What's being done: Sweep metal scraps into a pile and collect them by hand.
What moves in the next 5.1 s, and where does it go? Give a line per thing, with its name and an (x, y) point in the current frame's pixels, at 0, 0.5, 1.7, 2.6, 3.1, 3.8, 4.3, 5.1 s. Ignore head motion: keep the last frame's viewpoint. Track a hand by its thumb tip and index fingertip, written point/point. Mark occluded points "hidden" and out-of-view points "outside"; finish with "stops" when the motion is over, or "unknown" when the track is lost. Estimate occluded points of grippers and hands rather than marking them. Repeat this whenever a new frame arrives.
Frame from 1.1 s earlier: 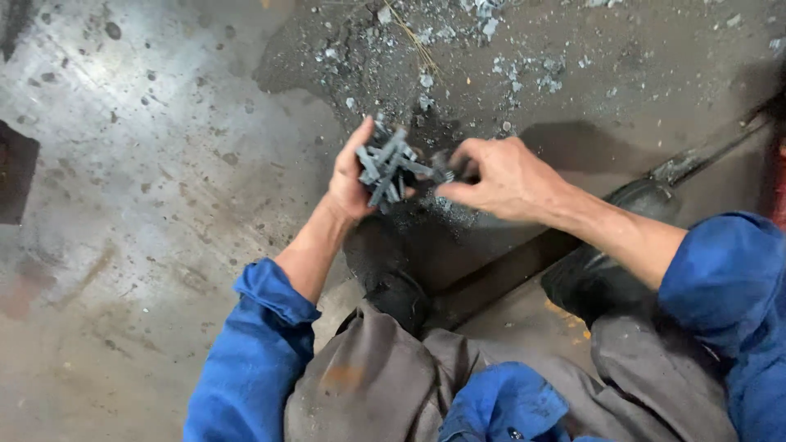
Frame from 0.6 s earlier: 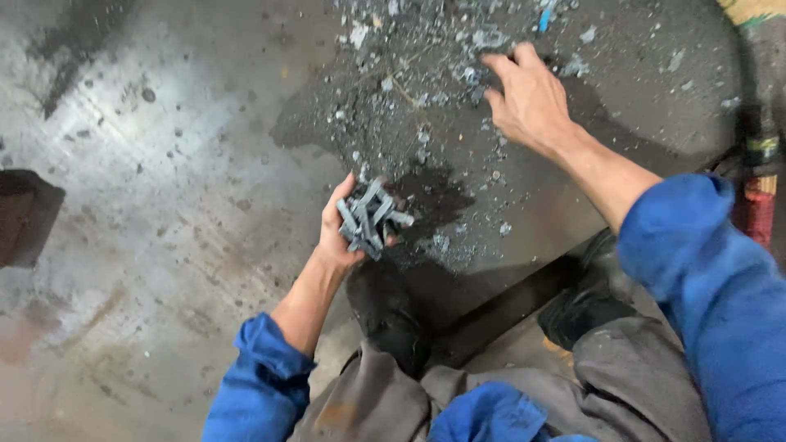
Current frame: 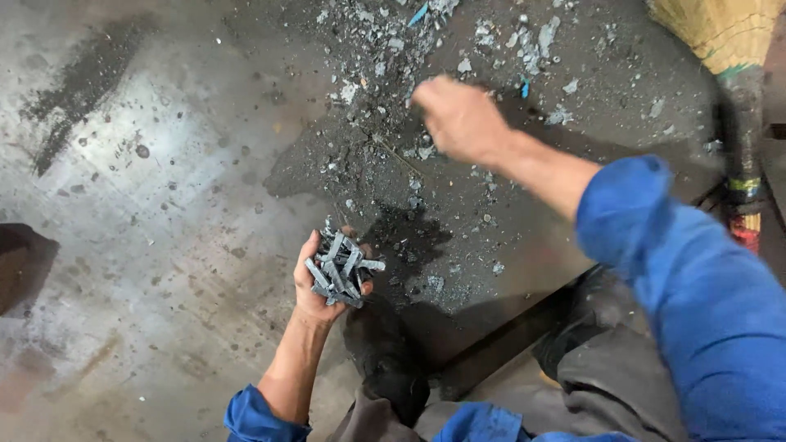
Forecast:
bunch of gray metal scraps: (340, 269) (373, 264) outside outside outside outside outside outside
left hand: (310, 233)/(350, 231) (344, 226)/(384, 222) outside outside outside outside outside outside
right hand: (433, 104)/(425, 98) (617, 22)/outside outside outside outside outside outside outside

